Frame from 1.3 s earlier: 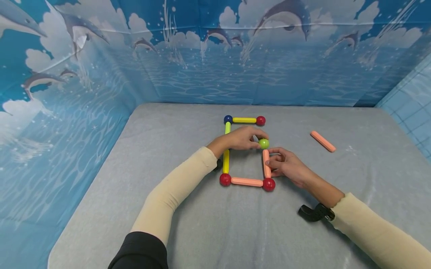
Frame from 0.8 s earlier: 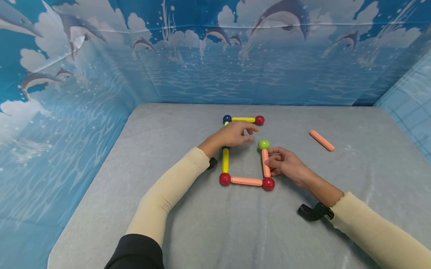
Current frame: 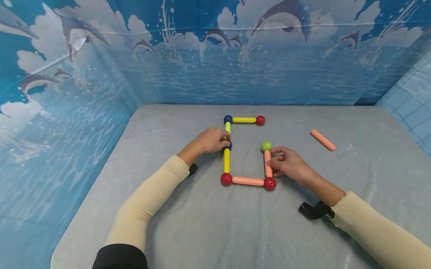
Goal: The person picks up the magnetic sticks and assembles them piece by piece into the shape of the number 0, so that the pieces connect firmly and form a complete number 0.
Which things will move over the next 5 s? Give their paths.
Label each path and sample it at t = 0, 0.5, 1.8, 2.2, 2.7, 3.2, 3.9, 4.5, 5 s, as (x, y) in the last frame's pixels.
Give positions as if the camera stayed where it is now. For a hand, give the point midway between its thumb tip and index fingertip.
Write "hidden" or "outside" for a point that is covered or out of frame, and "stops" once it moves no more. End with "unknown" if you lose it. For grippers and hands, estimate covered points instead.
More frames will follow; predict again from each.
pink magnetic stick: (323, 140) (323, 140) (322, 142) (322, 141) (317, 134) (287, 127) (271, 126) (266, 133) (263, 133)
right hand: (274, 157) (274, 159) (327, 138) (328, 139) (322, 125) (293, 119) (278, 119) (272, 127) (269, 128)

